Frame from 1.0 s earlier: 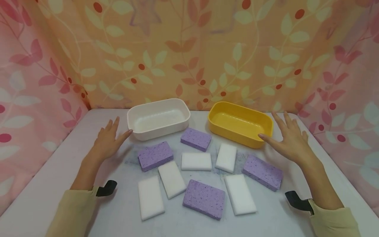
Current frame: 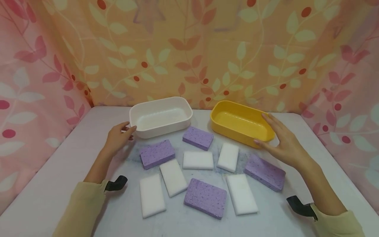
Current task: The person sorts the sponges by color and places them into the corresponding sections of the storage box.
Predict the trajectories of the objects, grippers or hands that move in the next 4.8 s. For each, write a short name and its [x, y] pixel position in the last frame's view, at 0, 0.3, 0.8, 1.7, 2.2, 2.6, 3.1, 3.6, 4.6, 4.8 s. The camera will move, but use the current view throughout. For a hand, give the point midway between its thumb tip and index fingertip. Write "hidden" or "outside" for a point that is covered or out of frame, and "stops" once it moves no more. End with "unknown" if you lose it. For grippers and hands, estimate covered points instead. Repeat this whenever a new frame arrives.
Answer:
purple sponge: [265, 173] [265, 173] [265, 173] [265, 173] [264, 173] [264, 172] [264, 170] [261, 167] [243, 150] [239, 148]
right hand: [259, 129] [256, 134] [257, 146] [254, 160] [255, 168] [256, 166] [256, 163] [252, 159] [235, 143] [232, 141]

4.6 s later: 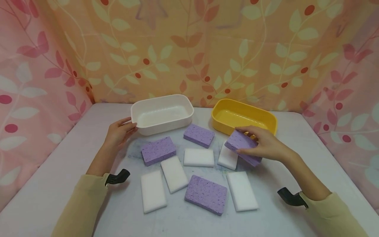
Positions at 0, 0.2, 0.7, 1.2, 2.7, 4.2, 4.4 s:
purple sponge: [244, 147] [240, 146] [231, 139] [226, 135] [206, 123] [187, 112] [186, 109]
right hand: [236, 141] [233, 139] [225, 134] [220, 130] [201, 117] [181, 105] [181, 103]

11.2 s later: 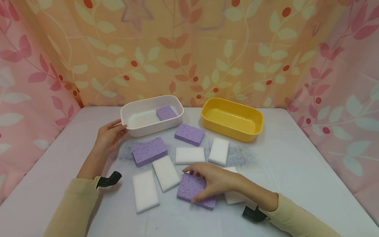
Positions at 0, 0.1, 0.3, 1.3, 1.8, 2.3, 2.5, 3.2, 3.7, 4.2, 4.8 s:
purple sponge: [197, 191] [197, 191] [197, 191] [198, 187] [199, 181] [199, 176] [198, 174] [194, 167] [190, 162] [186, 154] [179, 143]
right hand: [186, 188] [186, 189] [186, 189] [188, 183] [190, 177] [191, 172] [191, 170] [188, 163] [183, 157] [179, 149] [174, 138]

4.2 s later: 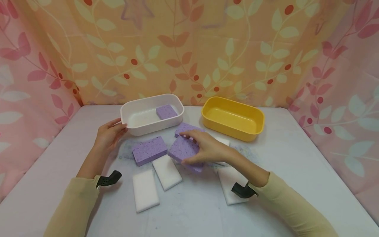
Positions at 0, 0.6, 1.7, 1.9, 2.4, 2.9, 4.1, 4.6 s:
purple sponge: [187, 154] [180, 143] [166, 132] [165, 131] [161, 123] [153, 118] [142, 112] [143, 111]
right hand: [180, 149] [174, 138] [162, 125] [160, 124] [157, 118] [149, 112] [138, 107] [138, 108]

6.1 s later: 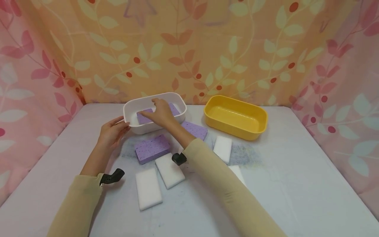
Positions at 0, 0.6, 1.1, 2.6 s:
right hand: [145, 106] [145, 108] [155, 104] [183, 119]

